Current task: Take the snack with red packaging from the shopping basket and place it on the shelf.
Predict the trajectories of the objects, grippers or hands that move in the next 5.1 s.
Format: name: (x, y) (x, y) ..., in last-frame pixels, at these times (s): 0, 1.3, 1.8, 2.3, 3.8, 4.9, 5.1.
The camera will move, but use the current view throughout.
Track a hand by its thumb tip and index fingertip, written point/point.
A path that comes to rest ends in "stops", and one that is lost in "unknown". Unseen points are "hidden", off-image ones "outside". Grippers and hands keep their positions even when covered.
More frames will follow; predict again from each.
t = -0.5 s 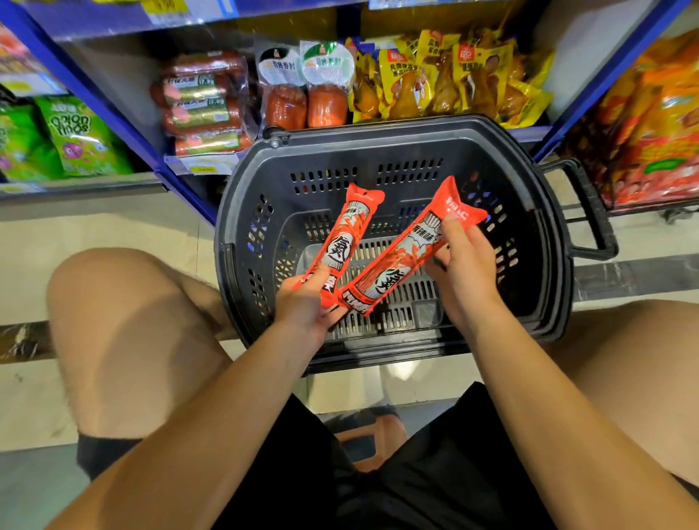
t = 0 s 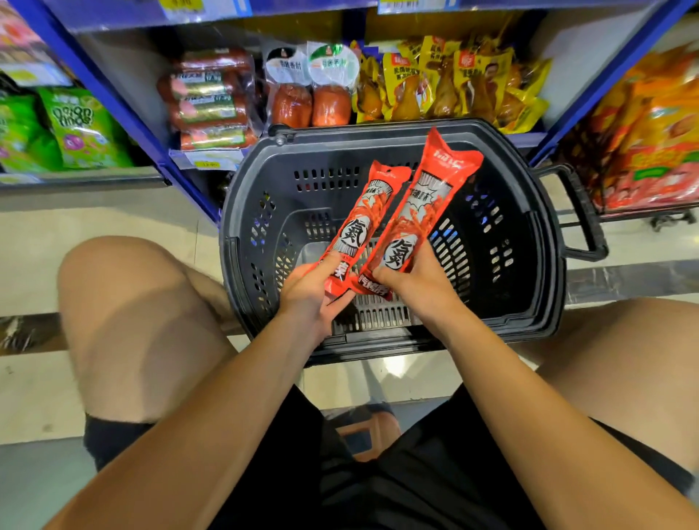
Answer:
red snack packet: (421, 214) outside outside outside outside stops
red snack packet: (359, 227) outside outside outside outside outside outside
left hand: (342, 257)/(335, 262) outside outside outside outside outside outside
right hand: (368, 270)/(384, 237) outside outside outside outside outside outside

